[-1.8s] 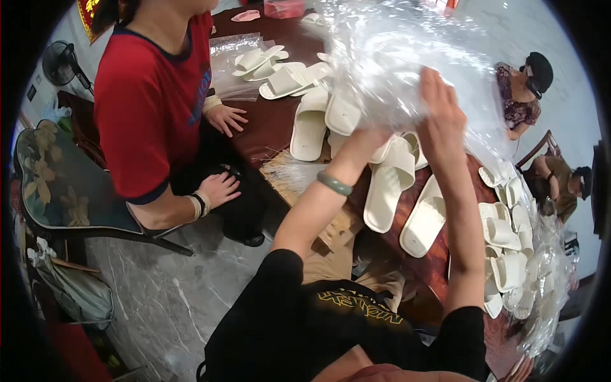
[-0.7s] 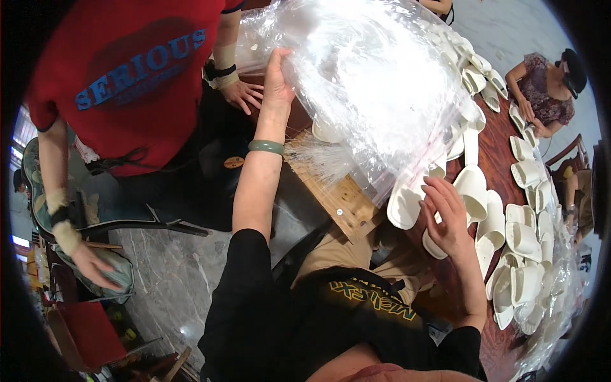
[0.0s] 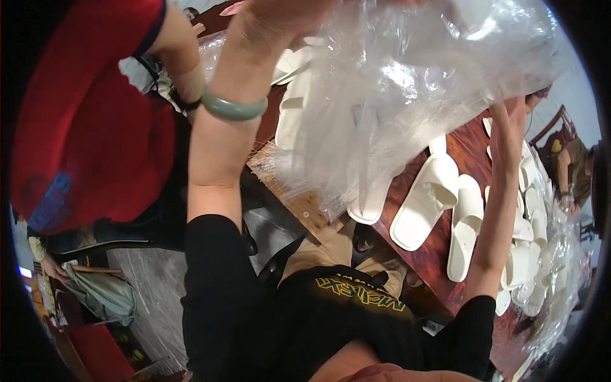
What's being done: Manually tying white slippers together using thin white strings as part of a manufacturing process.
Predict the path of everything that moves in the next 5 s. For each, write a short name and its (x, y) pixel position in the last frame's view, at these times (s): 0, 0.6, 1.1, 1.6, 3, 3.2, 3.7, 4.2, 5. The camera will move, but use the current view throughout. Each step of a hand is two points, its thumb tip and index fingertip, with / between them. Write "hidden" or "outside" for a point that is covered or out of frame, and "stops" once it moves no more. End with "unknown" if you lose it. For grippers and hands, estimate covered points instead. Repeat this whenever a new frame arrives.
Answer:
stack of clear plastic bags: (411, 86) (423, 185) (367, 166) (253, 147) (243, 124) (263, 126) (261, 117) (262, 115) (246, 136)
pair of white slippers: hidden hidden hidden hidden (287, 71) (287, 71) (296, 76) (343, 37) (261, 103)
left hand: outside (387, 51)/(392, 56) (337, 98)/(343, 84) (252, 73)/(261, 52) (240, 67)/(235, 62) (251, 78)/(242, 75) (268, 125)/(256, 116) (269, 125)/(256, 118) (254, 119)/(251, 113)
right hand: (493, 94)/(511, 62) (507, 226)/(488, 167) (456, 193)/(451, 177) (437, 38)/outside (264, 125)/(257, 109) (276, 127)/(270, 114) (348, 55)/(341, 37) (387, 31)/(386, 24) (292, 84)/(288, 76)

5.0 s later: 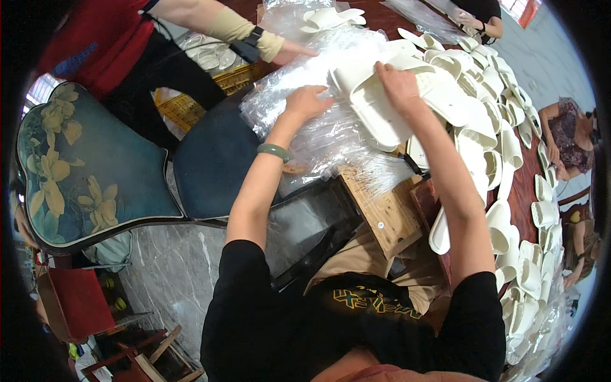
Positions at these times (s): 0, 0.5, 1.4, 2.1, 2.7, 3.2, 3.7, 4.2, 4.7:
stack of clear plastic bags: (315, 115) (319, 25) stops
pair of white slippers: (382, 95) (484, 63) hidden hidden hidden hidden hidden hidden hidden
thin white string: hidden hidden hidden hidden (471, 291) (483, 306) (486, 292) (484, 278) (499, 279)
left hand: (331, 99)/(326, 91) (207, 108)/(215, 108) (482, 307)/(485, 305) (510, 273)/(507, 268) (478, 250)/(484, 251) (458, 227)/(465, 238) (475, 256)/(475, 262) (491, 255)/(483, 258) (491, 232)/(478, 230)
right hand: (387, 77)/(384, 67) (506, 51)/(502, 40) (450, 321)/(449, 247) (497, 292)/(486, 293) (470, 312)/(462, 307) (493, 328)/(492, 323) (500, 313)/(499, 306) (488, 291)/(486, 286) (506, 315)/(509, 309)

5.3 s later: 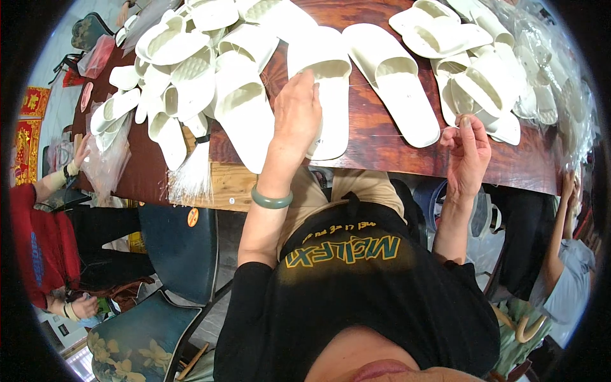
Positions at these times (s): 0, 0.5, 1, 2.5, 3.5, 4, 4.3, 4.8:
thin white string: (391, 97) (376, 107) (351, 84) hidden (353, 31) (332, 20) (328, 16) (335, 14)
white slipper: (392, 82) (392, 82) (392, 82) (382, 68) (372, 50) (373, 60) stops
left hand: (314, 86)/(313, 76) (285, 89)/(283, 83) (316, 23)/(299, 33) (357, 27)/(359, 35) (347, 21)/(341, 26) (334, 16)/(331, 20) (322, 5)/(327, 15) (323, 4)/(333, 9)
right hand: (467, 122)/(461, 116) (461, 135)/(459, 130) (386, 141)/(388, 135) (372, 61)/(375, 62) (373, 44)/(379, 43) (335, 28)/(330, 23) (337, 20)/(334, 18) (340, 19)/(342, 17)

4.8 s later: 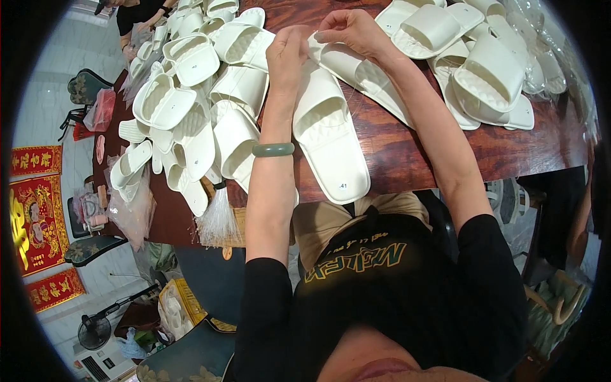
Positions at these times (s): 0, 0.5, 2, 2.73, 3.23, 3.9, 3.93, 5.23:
left hand: (297, 29)/(310, 30) (310, 34)/(317, 35) (314, 46)/(322, 37) (318, 44)/(321, 41) stops

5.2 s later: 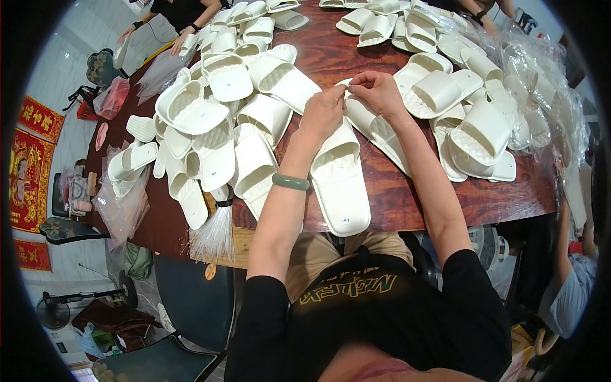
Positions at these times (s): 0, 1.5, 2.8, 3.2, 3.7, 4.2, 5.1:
white slipper: (340, 175) (340, 175) (336, 165) (345, 138) (262, 81) (204, 58) hidden
white slipper: (377, 129) (376, 130) (373, 120) (383, 126) (344, 93) (229, 79) (206, 72)
left hand: (341, 95)/(344, 93) (339, 89)/(339, 89) (380, 157)/(348, 163) (372, 115)/(358, 125) (299, 87)/(302, 92) (207, 75)/(196, 86) (191, 75)/(178, 88)
right hand: (349, 89)/(351, 87) (348, 87)/(355, 80) (371, 59)/(365, 64) (357, 60)/(351, 62) (459, 232)/(449, 221) (345, 150)/(347, 145) (323, 153)/(328, 149)

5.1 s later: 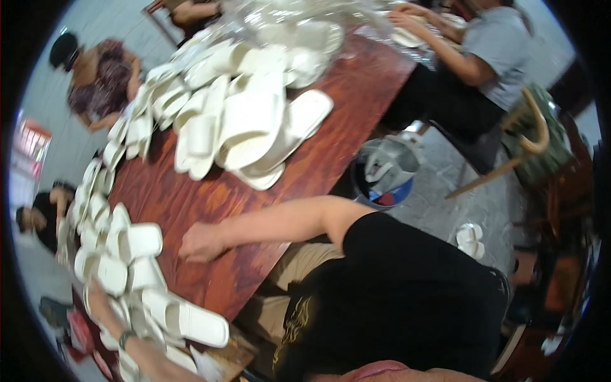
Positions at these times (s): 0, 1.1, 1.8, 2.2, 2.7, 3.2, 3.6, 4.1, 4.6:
white slipper: (100, 270) (92, 287) stops
white slipper: (253, 119) (253, 124) (184, 261) (210, 246) (220, 248) (205, 259) (190, 264) (184, 268) (187, 270)
white slipper: (205, 129) (205, 129) (195, 219) (217, 220) (231, 190) (213, 221) (239, 238) stops
left hand: (95, 281)/(99, 295) (178, 238)/(183, 244) (140, 249)/(159, 248) (167, 235)/(169, 242) (169, 231)/(177, 233) (155, 236)/(169, 236) (142, 248)/(156, 237) stops
right hand: (191, 262)/(192, 255) (232, 105)/(225, 88) (170, 214)/(181, 212) (210, 215)/(192, 200) (209, 172)/(198, 167) (191, 198)/(176, 193) (155, 215)/(155, 219) (156, 221)/(156, 224) (162, 229)/(159, 225)

